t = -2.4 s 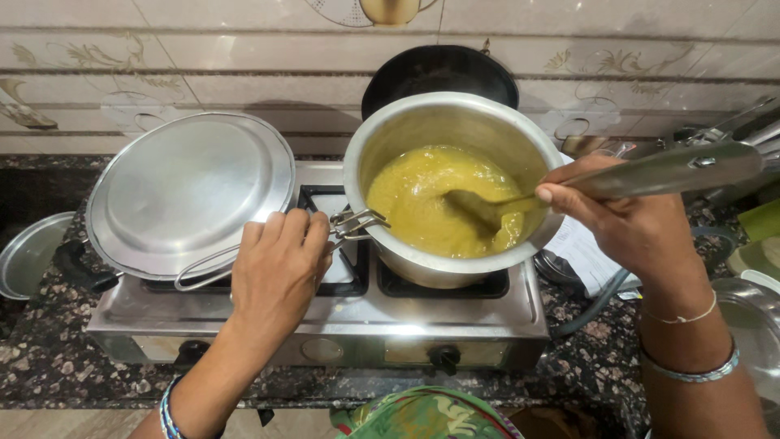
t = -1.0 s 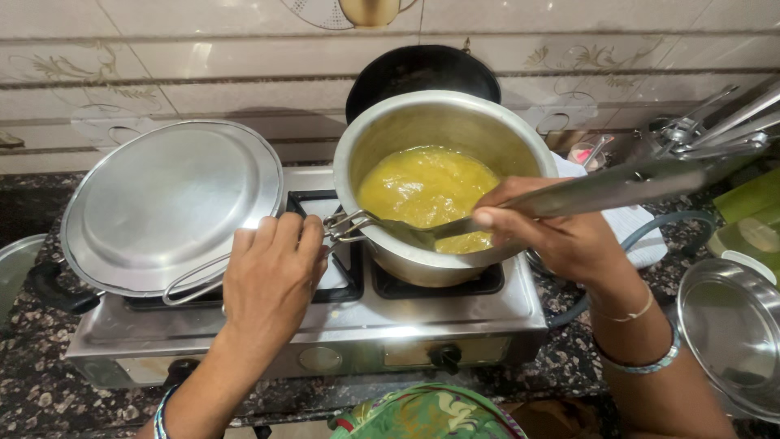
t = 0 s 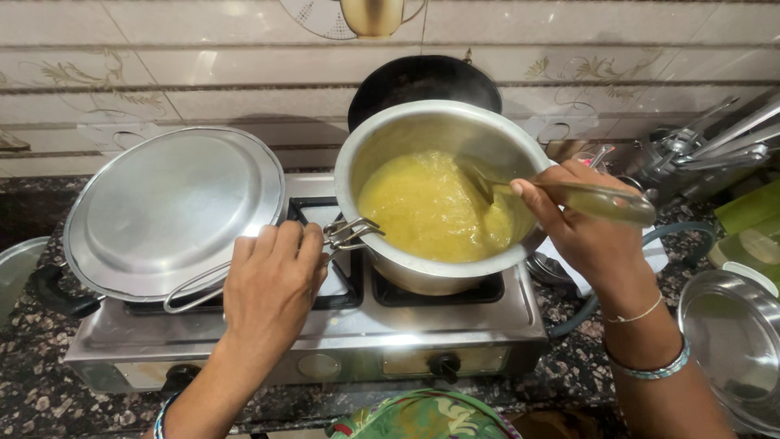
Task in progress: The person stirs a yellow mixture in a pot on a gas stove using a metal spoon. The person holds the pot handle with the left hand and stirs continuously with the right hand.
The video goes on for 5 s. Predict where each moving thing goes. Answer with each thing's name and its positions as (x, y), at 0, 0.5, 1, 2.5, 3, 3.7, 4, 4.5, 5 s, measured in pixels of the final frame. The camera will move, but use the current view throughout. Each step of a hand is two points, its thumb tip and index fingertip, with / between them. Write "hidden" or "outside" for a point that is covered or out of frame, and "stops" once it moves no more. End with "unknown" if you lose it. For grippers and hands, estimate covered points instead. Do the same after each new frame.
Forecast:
long metal spoon: (542, 193) (525, 213) (548, 226) (492, 183) (552, 202) (555, 183) (562, 192) (553, 209) (492, 195)
right hand: (516, 185)/(528, 185) (496, 210)/(507, 214) (509, 233)/(515, 239) (458, 190)/(463, 191) (522, 218)/(521, 224) (533, 181)/(536, 174) (537, 185)/(540, 187) (520, 215)/(509, 220) (463, 202)/(458, 199)

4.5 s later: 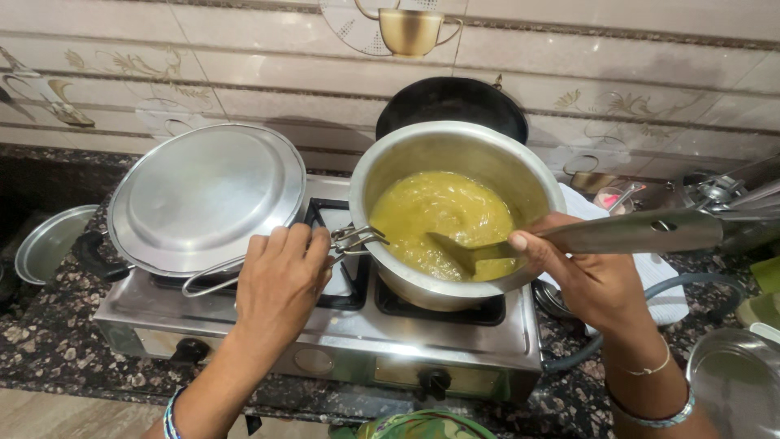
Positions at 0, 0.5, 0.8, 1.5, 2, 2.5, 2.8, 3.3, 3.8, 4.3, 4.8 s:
long metal spoon: (555, 240) (497, 219) (511, 202) (554, 221) (540, 243) (565, 220) (543, 205) (507, 224) (527, 249) (543, 249) (556, 229)
right hand: (521, 242)/(511, 245) (467, 223)/(464, 219) (486, 201)/(489, 197) (529, 216)/(531, 218) (509, 245)/(502, 242) (534, 216)/(529, 211) (512, 196)/(511, 194) (479, 224)/(478, 222) (495, 249)/(488, 250) (512, 248)/(511, 239) (533, 225)/(534, 213)

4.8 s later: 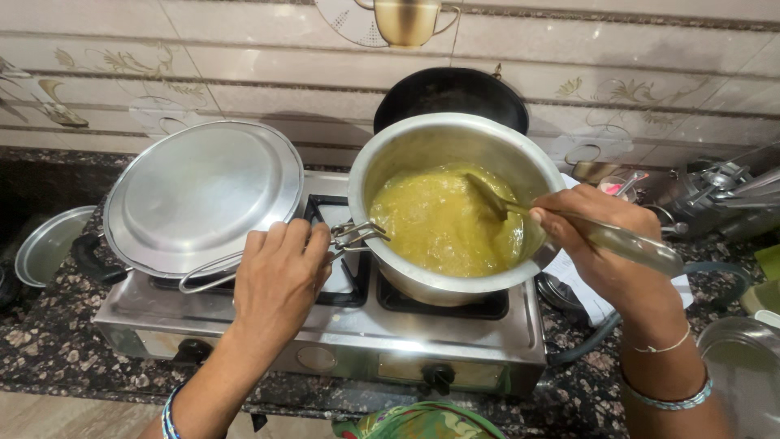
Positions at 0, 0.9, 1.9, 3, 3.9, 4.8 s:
long metal spoon: (558, 219) (554, 251) (549, 219) (542, 267) (562, 228) (529, 256)
right hand: (535, 216)/(535, 204) (516, 244)/(510, 248) (520, 211)/(523, 201) (514, 267)/(507, 263) (536, 227)/(545, 215) (490, 251)/(500, 240)

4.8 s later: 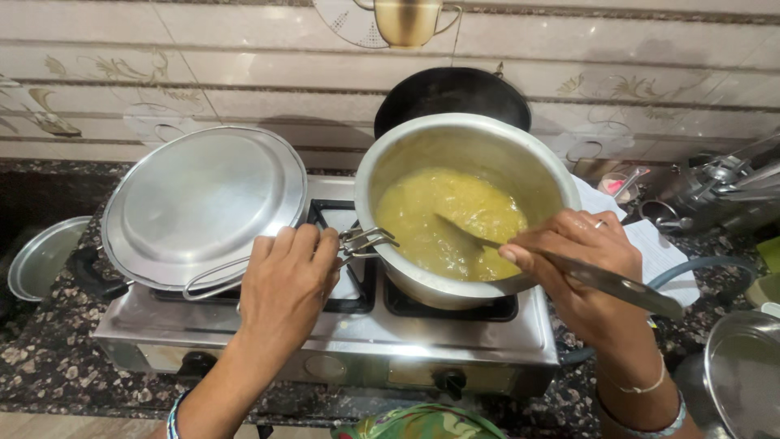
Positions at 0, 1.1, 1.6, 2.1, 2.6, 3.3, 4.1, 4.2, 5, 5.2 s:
long metal spoon: (542, 257) (532, 242) (554, 212) (587, 244) (571, 268) (576, 224) (512, 235) (516, 242) (566, 246) (539, 234)
right hand: (503, 253)/(513, 241) (495, 245)/(496, 231) (524, 212)/(531, 206) (549, 232)/(554, 229) (534, 261)/(526, 261) (539, 218)/(544, 204) (480, 242)/(482, 228) (484, 250)/(483, 237) (528, 263)/(522, 255) (506, 244)/(507, 233)

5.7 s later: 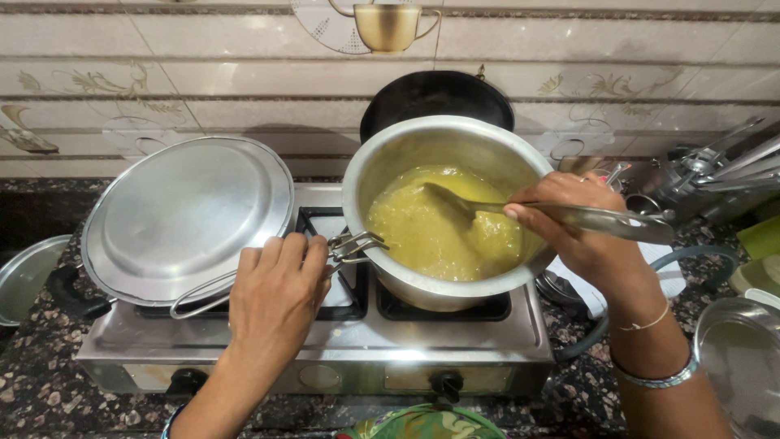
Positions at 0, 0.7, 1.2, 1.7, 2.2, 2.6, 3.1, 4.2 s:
long metal spoon: (536, 211) (585, 220) (542, 244) (552, 227) (585, 215) (587, 230) (532, 251) (587, 234)
right hand: (509, 213)/(514, 206) (565, 214)/(560, 226) (523, 242)/(513, 256) (523, 225)/(525, 217) (557, 209)/(559, 201) (578, 216)/(567, 219) (500, 251)/(505, 242) (563, 230)/(565, 219)

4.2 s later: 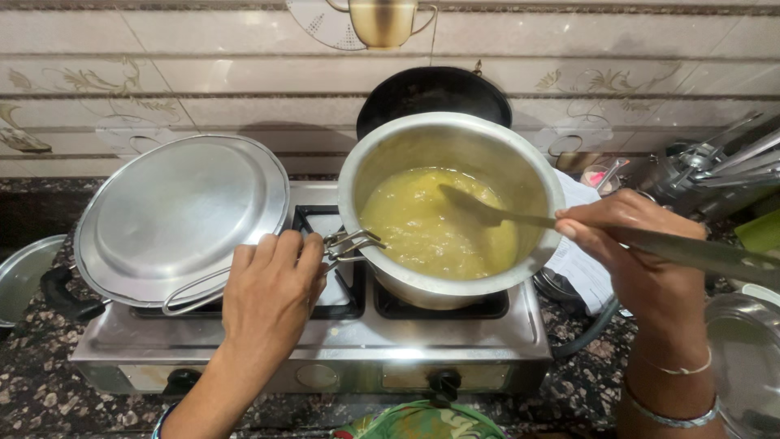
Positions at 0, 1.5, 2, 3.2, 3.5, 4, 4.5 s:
long metal spoon: (585, 230) (584, 217) (576, 229) (547, 221) (584, 225) (577, 246) (581, 246)
right hand: (561, 226)/(564, 216) (554, 210)/(558, 195) (566, 219)/(546, 225) (521, 219)/(523, 206) (554, 210)/(553, 206) (549, 233)/(540, 231) (563, 240)/(553, 233)

